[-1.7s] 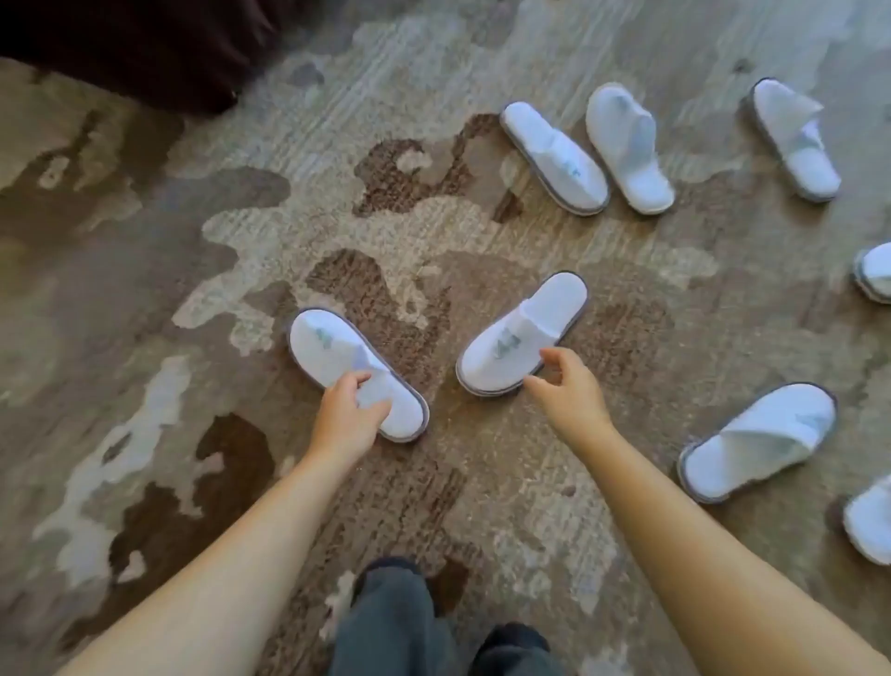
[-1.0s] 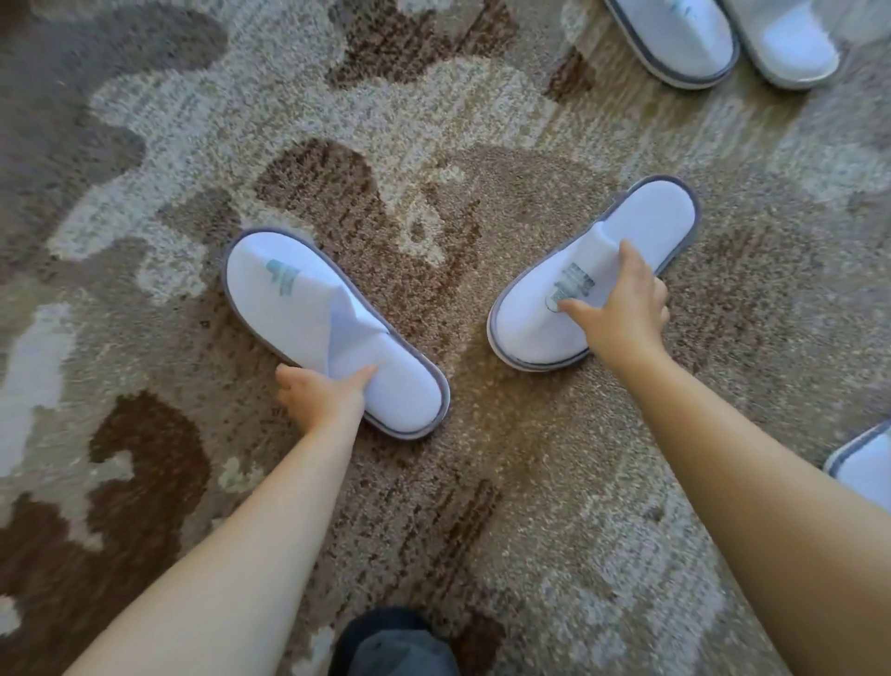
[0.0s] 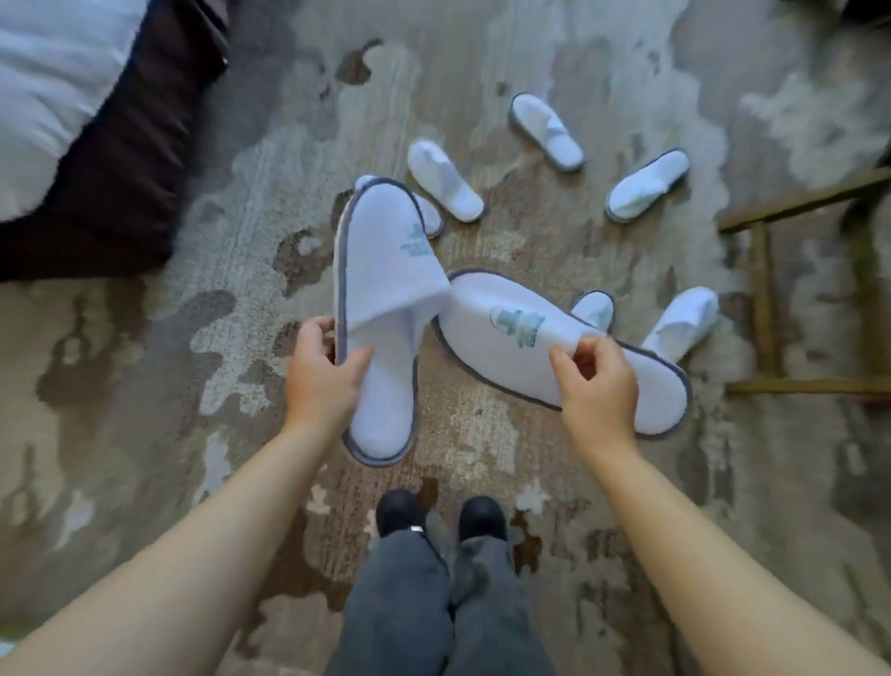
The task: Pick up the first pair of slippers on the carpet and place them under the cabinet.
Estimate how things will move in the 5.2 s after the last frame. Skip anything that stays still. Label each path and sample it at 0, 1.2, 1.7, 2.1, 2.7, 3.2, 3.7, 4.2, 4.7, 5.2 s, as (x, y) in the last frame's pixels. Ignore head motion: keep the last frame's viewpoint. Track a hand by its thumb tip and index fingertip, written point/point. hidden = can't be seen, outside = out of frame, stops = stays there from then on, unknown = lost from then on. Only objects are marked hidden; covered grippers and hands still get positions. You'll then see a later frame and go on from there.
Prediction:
white slipper with gray trim: (386, 321) hidden hidden hidden outside outside outside outside outside outside
white slipper with gray trim: (560, 351) hidden hidden hidden outside outside outside outside outside outside

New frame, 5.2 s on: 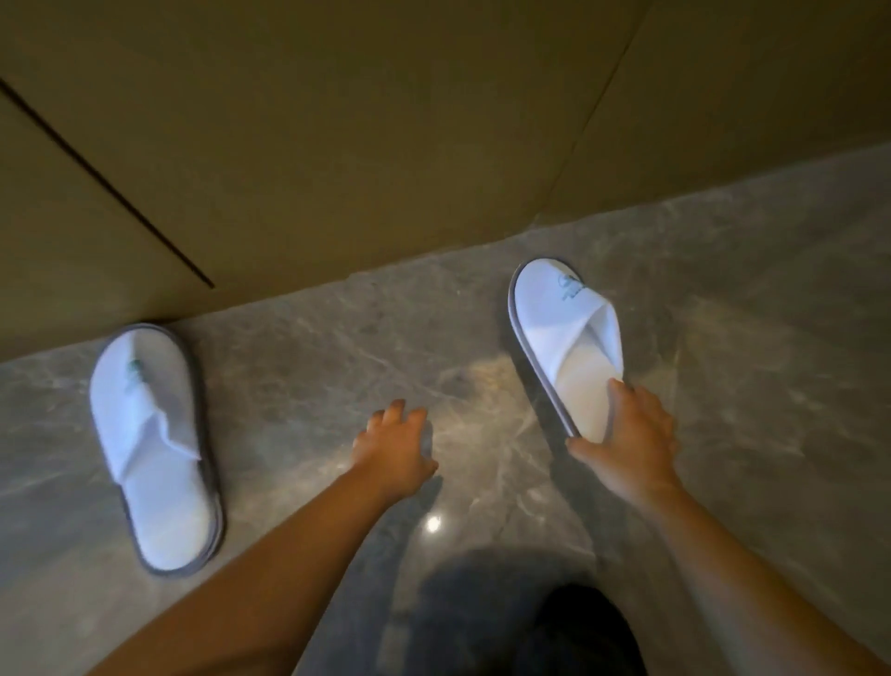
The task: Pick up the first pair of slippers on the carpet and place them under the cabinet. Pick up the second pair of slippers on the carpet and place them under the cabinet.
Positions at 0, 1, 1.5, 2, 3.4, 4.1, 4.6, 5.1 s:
white slipper with gray trim: (569, 354) (562, 332) stops
left hand: (437, 455)/(423, 402) (436, 477)/(414, 438) unknown
right hand: (565, 440)/(606, 387) (540, 422)/(535, 409) unknown

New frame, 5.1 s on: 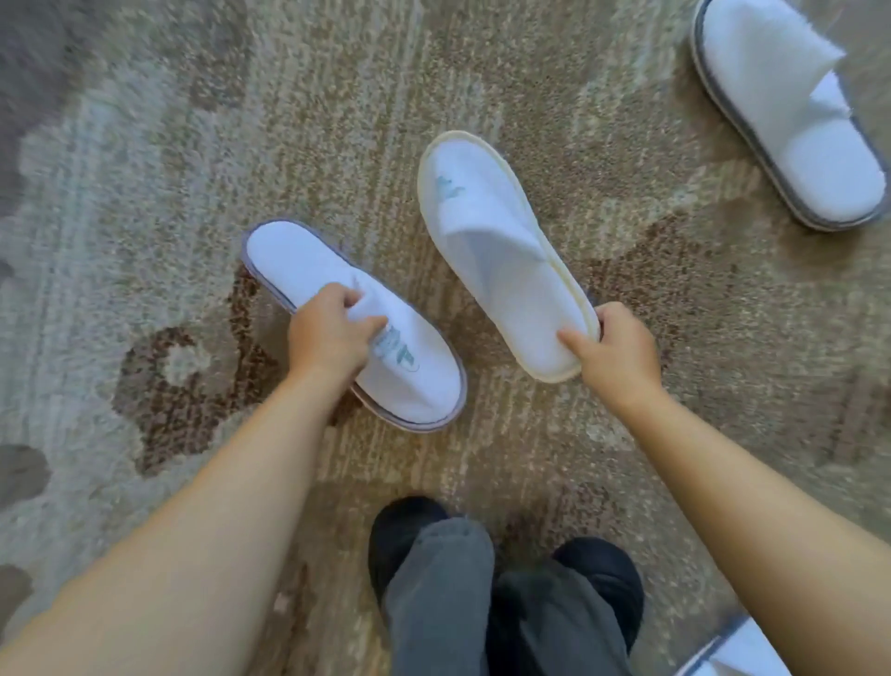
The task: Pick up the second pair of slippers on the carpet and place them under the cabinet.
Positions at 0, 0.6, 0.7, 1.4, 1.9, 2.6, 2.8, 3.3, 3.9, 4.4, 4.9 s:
white slipper with gray trim: (355, 325) hidden hidden hidden hidden hidden hidden hidden hidden hidden outside
white slipper with cream trim: (507, 256) hidden hidden hidden hidden hidden hidden hidden hidden outside outside

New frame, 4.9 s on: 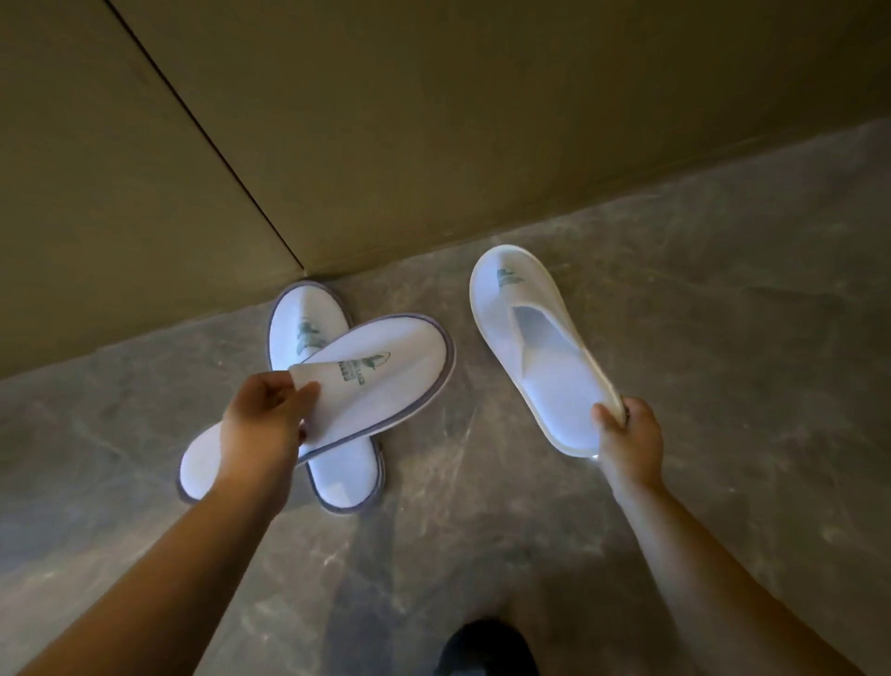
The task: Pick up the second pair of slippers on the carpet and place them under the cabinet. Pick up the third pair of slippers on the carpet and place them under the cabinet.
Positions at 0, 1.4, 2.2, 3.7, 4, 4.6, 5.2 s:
white slipper with gray trim: (324, 397) (324, 397) (333, 384) (299, 411) stops
white slipper with gray trim: (319, 406) (221, 445) (189, 464) (157, 420) stops
white slipper with cream trim: (543, 351) (522, 340) stops
left hand: (312, 378)/(303, 379) (155, 467)/(158, 462) (180, 480)/(96, 458) unknown
right hand: (597, 404)/(604, 405) (226, 331)/(244, 312) (315, 498)/(362, 426) unknown

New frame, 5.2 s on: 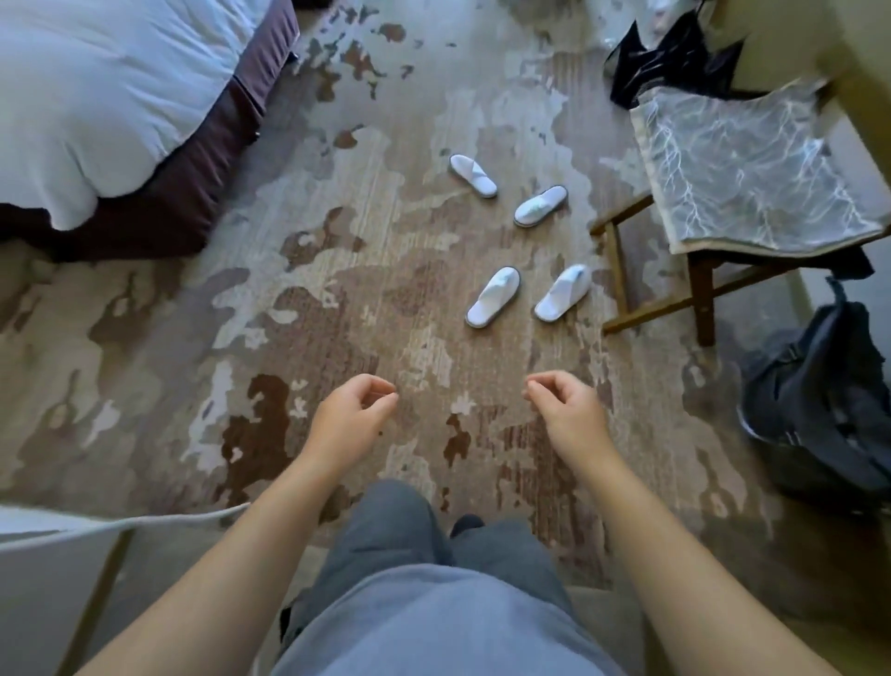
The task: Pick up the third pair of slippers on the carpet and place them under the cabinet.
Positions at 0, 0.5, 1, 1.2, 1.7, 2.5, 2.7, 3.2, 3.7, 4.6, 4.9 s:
white slipper with gray trim: (493, 297) (493, 297) (493, 297) (493, 297) (495, 299) (520, 128) (552, 47) (666, 85) (679, 457) outside outside
white slipper with cream trim: (562, 291) (562, 291) (562, 291) (562, 291) (568, 292) (584, 131) (638, 51) (735, 113) (590, 605) hidden hidden
left hand: (395, 391)/(400, 390) (449, 194)/(450, 200) (488, 255)/(486, 255) (489, 289)/(478, 288) (487, 316)/(476, 307) (504, 140)/(501, 133) (532, 66)/(527, 53) (636, 70)/(634, 72) (653, 398)/(671, 393) outside outside
right hand: (525, 378)/(519, 379) (532, 212)/(528, 211) (535, 275)/(540, 279) (540, 302)/(552, 306) (540, 316)/(559, 322) (565, 171)/(576, 165) (600, 105)/(614, 97) (642, 151)/(647, 147) (473, 499)/(466, 517) outside outside

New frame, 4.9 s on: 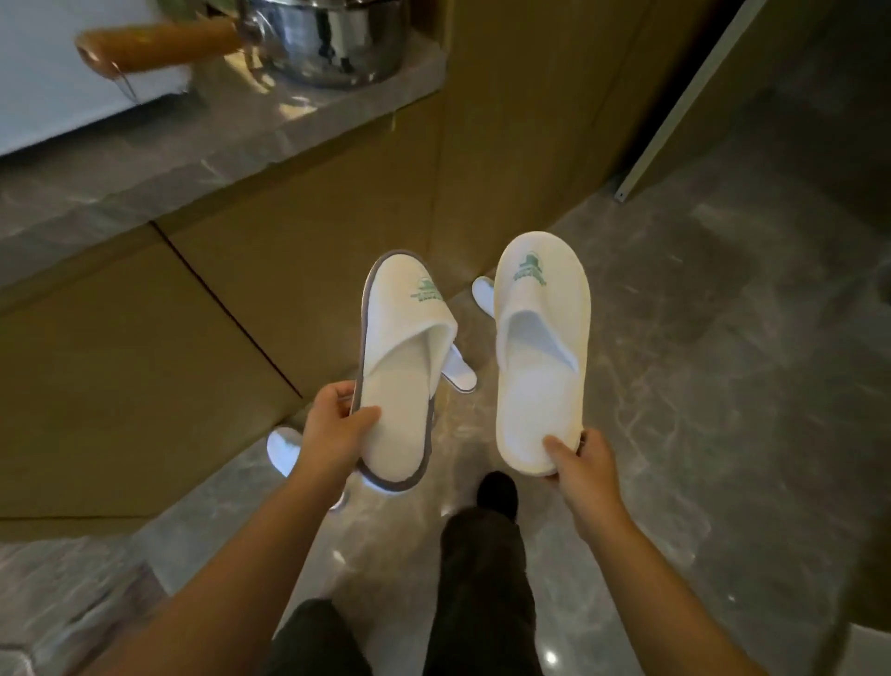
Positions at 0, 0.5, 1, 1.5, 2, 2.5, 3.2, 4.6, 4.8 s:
white slipper with gray trim: (292, 457) (292, 457) (292, 457) (292, 457) (292, 457) (306, 466) (301, 469) (296, 476) (300, 479)
white slipper with gray trim: (404, 369) (471, 342) (457, 385) (460, 370) (377, 407) (352, 433) (349, 436) (340, 439) (341, 441)
white slipper with cream trim: (542, 353) (526, 345) (503, 374) stops
left hand: (374, 404)/(364, 386) (457, 362)/(451, 359) (444, 396)/(440, 393) (450, 387)/(446, 382) (357, 459)/(331, 446) (347, 484)/(314, 473) (344, 493)/(312, 481) (341, 485)/(306, 478) (374, 470)/(344, 452)
right hand: (544, 434)/(558, 422) (540, 376)/(546, 377) (505, 402)/(511, 402) (459, 394)/(462, 387) (395, 425)/(399, 413) (367, 454)/(375, 440) (365, 480)/(360, 447) (351, 478)/(350, 449) (382, 453)/(384, 428)

